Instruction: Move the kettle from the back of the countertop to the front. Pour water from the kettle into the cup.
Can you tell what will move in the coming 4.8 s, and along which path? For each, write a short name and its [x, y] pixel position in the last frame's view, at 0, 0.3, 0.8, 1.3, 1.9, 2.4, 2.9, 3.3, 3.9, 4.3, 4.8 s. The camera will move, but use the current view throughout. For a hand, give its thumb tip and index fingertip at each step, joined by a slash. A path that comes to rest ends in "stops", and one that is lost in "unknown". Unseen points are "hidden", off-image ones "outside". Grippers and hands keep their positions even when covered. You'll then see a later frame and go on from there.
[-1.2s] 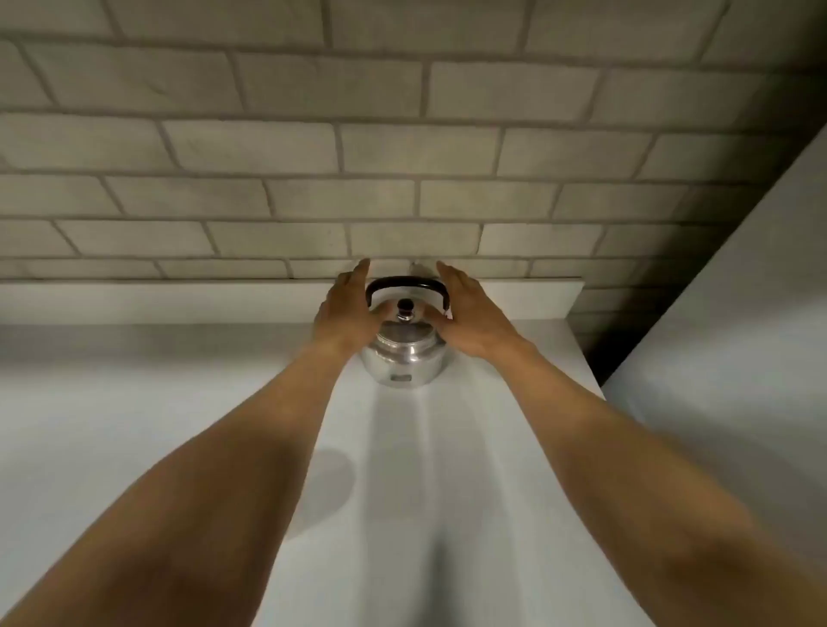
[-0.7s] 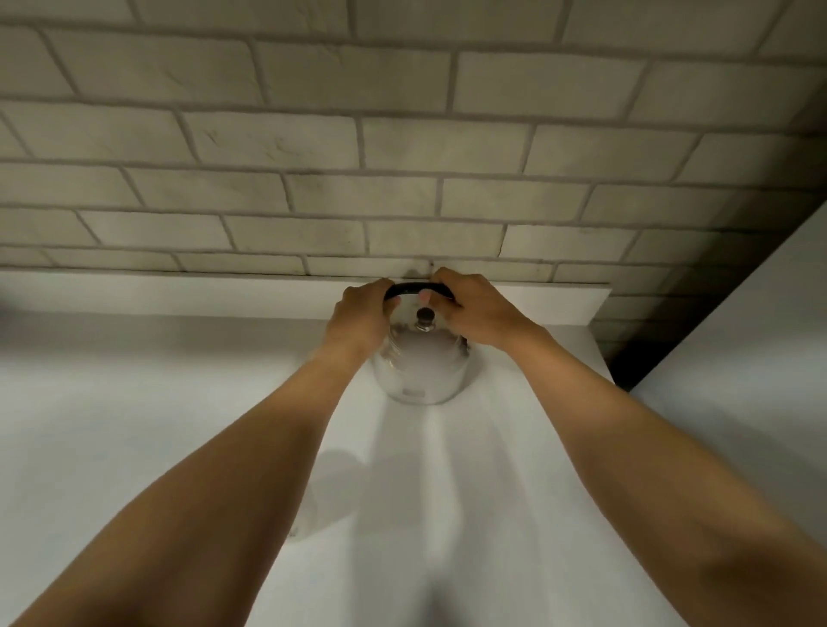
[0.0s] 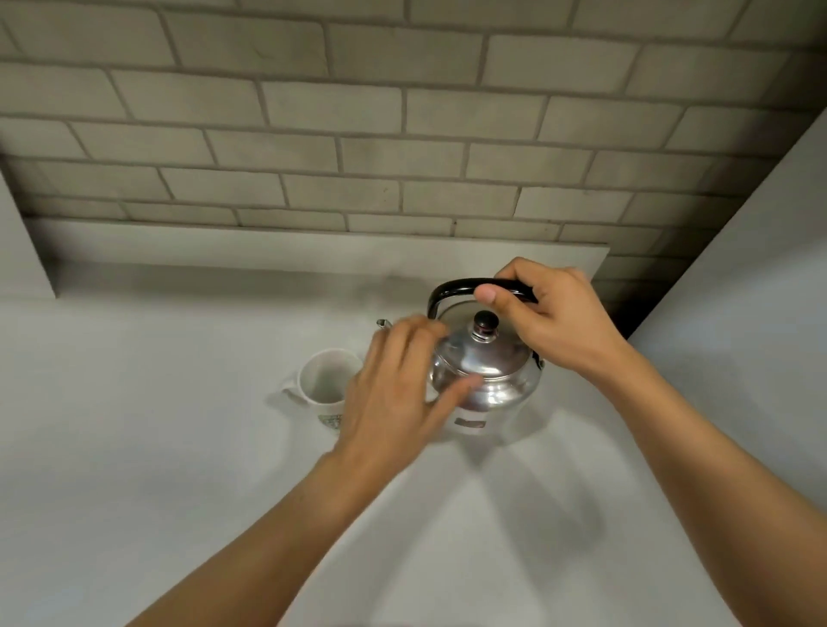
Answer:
silver kettle with black handle: [483, 368] [486, 404] [472, 387] [460, 366] [476, 356] [479, 350] [476, 346] [474, 344] [470, 338] stops
left hand: [477, 377]/[444, 329] [496, 439]/[467, 365] [467, 396]/[435, 341] [438, 372]/[410, 327] [446, 363]/[418, 319] [447, 359]/[417, 316] [439, 358]/[410, 316] [434, 356]/[408, 315] [429, 348]/[404, 311] [425, 347]/[403, 310] [422, 346]/[400, 309]
right hand: [479, 286]/[495, 300] [473, 326]/[490, 338] [426, 294]/[428, 293] [364, 294]/[365, 292] [353, 296]/[363, 296] [347, 296]/[362, 295] [333, 299]/[358, 295] [329, 305]/[358, 300] [322, 303]/[356, 296] [321, 306]/[353, 297] [317, 308]/[346, 298]

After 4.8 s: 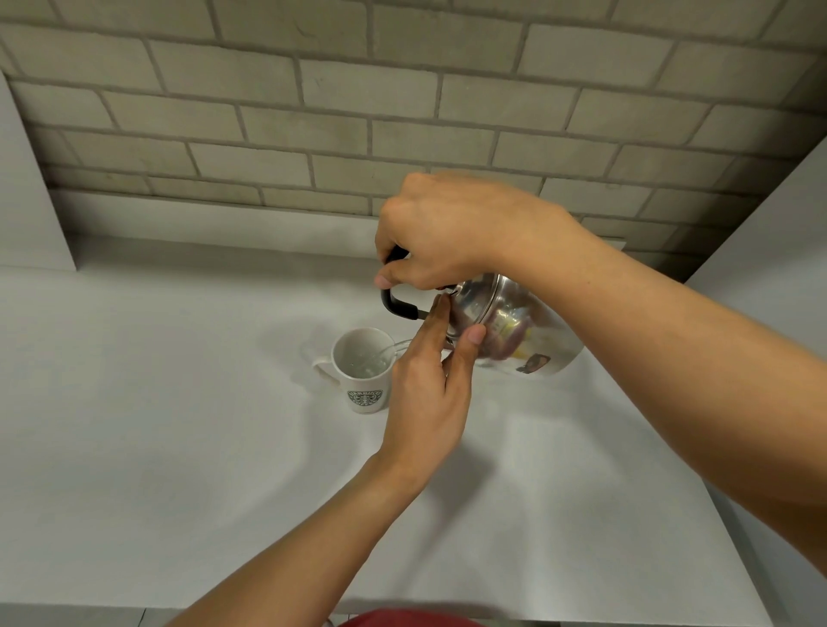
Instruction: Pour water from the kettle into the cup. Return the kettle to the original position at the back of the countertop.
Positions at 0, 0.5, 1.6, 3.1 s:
silver kettle with black handle: [510, 317] [504, 325] [505, 359] [459, 266]
left hand: [470, 323]/[443, 288] [467, 332]/[442, 296] [477, 289]/[485, 275] [445, 231]/[440, 202]
right hand: [370, 281]/[396, 275] [371, 279]/[396, 274] [520, 280]/[514, 261] [492, 237]/[494, 220]

